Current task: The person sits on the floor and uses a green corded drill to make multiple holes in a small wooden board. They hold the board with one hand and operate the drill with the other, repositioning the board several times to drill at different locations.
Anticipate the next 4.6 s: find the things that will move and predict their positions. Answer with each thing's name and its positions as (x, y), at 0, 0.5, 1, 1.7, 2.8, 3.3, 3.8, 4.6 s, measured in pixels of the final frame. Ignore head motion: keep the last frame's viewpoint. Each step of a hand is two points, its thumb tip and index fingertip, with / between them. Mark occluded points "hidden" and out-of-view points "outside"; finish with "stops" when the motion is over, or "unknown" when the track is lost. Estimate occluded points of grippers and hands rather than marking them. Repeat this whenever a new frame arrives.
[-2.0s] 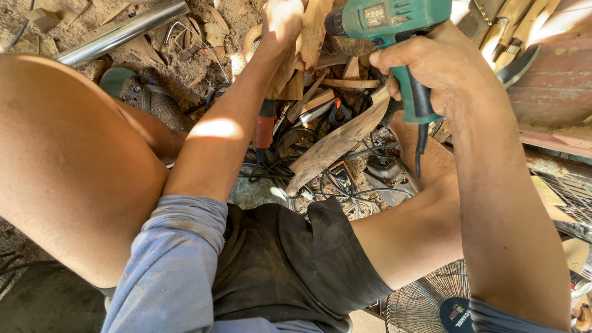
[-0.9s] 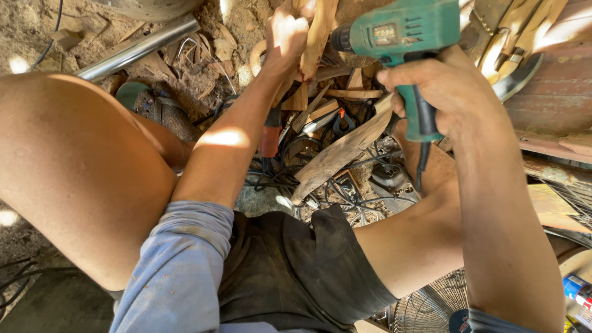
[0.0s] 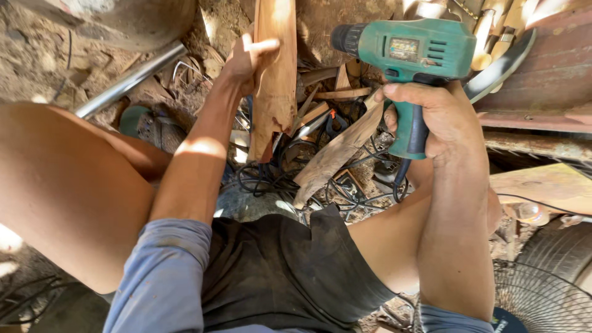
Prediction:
green corded drill: (413, 63) (368, 61) (362, 56) (355, 50) (352, 39) (347, 37) (346, 37) (336, 38)
left hand: (281, 44)/(272, 28) (280, 32)/(263, 19) (276, 37)/(277, 36) (279, 34)/(280, 41) (281, 28)/(281, 29) (279, 31)/(282, 36) (282, 28)/(280, 32) (286, 19)/(274, 15)
right hand: (390, 89)/(387, 80) (351, 88)/(353, 75) (347, 83)/(348, 76) (344, 77)/(346, 71) (338, 69)/(340, 60) (333, 66)/(335, 55) (332, 66)/(334, 58) (323, 67)/(325, 56)

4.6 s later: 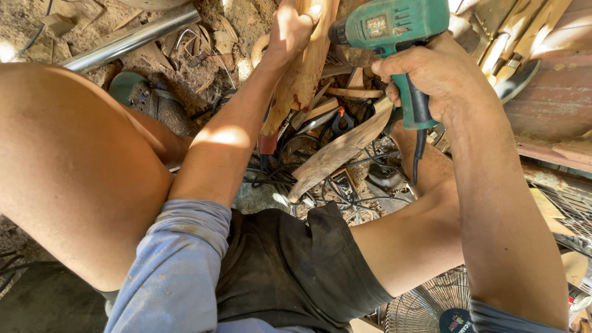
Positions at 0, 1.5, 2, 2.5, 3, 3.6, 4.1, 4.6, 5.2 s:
green corded drill: (396, 37) (441, 65) (424, 54) (422, 54) (423, 52) (421, 51) (416, 45) (417, 35) (415, 33)
light curved wooden board: (302, 63) (298, 69) (299, 73) stops
left hand: (320, 2)/outside (311, 20)/outside (317, 24)/outside (318, 23)/(300, 3) (317, 26)/(300, 10) (317, 22)/(301, 5) (319, 25)/(302, 3) (317, 26)/(301, 9) (318, 25)/(302, 13)
right hand: (375, 64)/(377, 54) (416, 91)/(412, 82) (401, 80)/(398, 71) (400, 79)/(400, 70) (399, 77)/(398, 68) (399, 77)/(399, 65) (394, 74)/(398, 60) (394, 62)/(396, 53) (394, 60)/(396, 51)

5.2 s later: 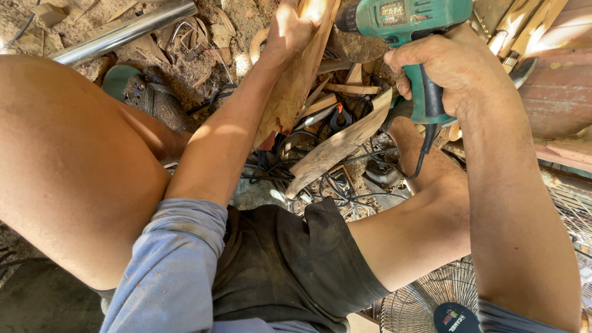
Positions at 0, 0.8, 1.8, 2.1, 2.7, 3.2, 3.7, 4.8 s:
green corded drill: (412, 28) (401, 25) (444, 36) (455, 64) (421, 49) (427, 41) (421, 42) (420, 39)
light curved wooden board: (299, 68) (297, 68) (299, 70) (297, 89) (294, 92) (290, 93) stops
left hand: (314, 19)/(298, 6) (317, 13)/outside (308, 37)/outside (314, 45)/(297, 20) (311, 47)/(298, 21) stops
right hand: (390, 55)/(392, 46) (380, 54)/(385, 40) (422, 73)/(419, 53) (430, 89)/(429, 68) (403, 77)/(402, 66) (405, 68)/(404, 56) (401, 70)/(402, 59) (399, 64)/(399, 55)

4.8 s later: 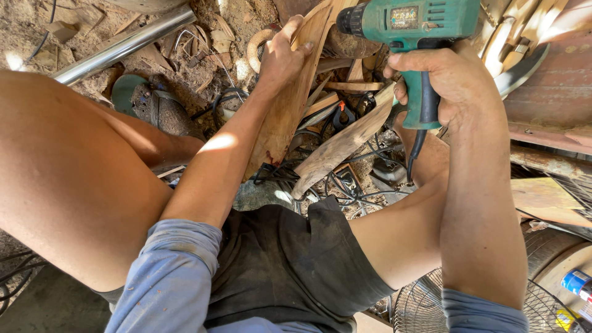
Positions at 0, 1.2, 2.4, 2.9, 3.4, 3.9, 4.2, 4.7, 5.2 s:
green corded drill: (416, 31) (409, 24) (404, 20) (489, 40) (586, 80) outside outside outside (589, 92)
light curved wooden board: (289, 93) (291, 92) (299, 89) (295, 88) (390, 36) (473, 110) (415, 92) (339, 40) (316, 77)
left hand: (309, 45)/(298, 17) (309, 45)/(303, 21) (311, 43)/(305, 17) (315, 37)/(309, 14) (384, 22)/(385, 21) (462, 95)/(473, 96) (416, 82)/(428, 86) (322, 107)/(340, 106) (337, 30)/(328, 18)
right hand: (394, 58)/(395, 49) (385, 52)/(390, 45) (382, 51)/(387, 39) (459, 70)/(467, 38) (566, 83)/(554, 68) (591, 96)/(582, 88) (588, 101)/(580, 91) (586, 118)/(572, 103) (561, 103)/(549, 85)

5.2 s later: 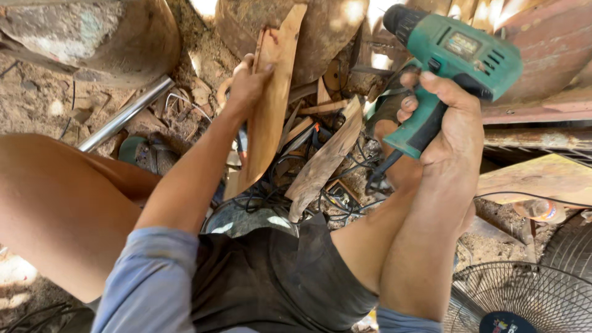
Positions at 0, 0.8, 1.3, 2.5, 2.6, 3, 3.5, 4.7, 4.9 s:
green corded drill: (450, 61) (339, 68) (338, 66) (335, 68) (334, 67) (333, 64) (333, 62) (328, 58) (325, 60)
light curved wooden board: (268, 106) (259, 137) (262, 134) stops
left hand: (273, 65)/(266, 58) (260, 113)/(254, 111) (261, 114)/(254, 109) (260, 115)/(255, 111) (261, 113)/(252, 110) (261, 114)/(254, 109) (263, 113)/(252, 113) (260, 112)/(255, 106) (261, 111)/(254, 108)
right hand: (428, 76)/(424, 64) (330, 92)/(329, 85) (328, 89)/(328, 81) (324, 89)/(325, 80) (323, 90)/(324, 82) (321, 84)/(326, 79) (319, 85)/(324, 77) (314, 80)/(319, 74) (311, 83)/(316, 75)

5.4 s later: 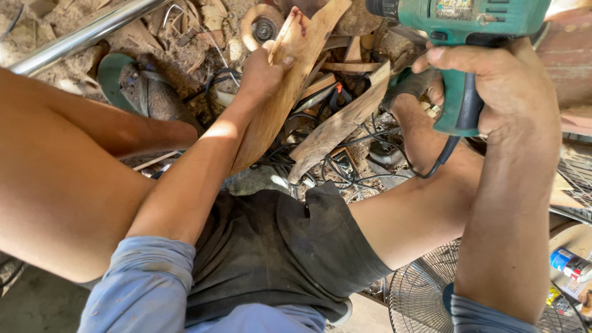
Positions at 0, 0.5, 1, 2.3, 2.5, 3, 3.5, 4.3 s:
green corded drill: (465, 26) (450, 57) (438, 62) (409, 54) (410, 53) (410, 47) (406, 36) (404, 35)
left hand: (291, 62)/(278, 62) (296, 32)/(304, 48) (308, 36)/(307, 32) (304, 43)/(296, 38) (303, 44)/(296, 40) (301, 44)/(294, 42) (304, 41)/(297, 36) (305, 40)/(298, 38)
right hand: (435, 58)/(434, 42) (426, 82)/(419, 70) (414, 84)/(410, 75) (388, 78)/(386, 71) (391, 76)/(388, 69) (387, 72)/(388, 65) (382, 61)/(388, 52) (381, 57)/(388, 47)

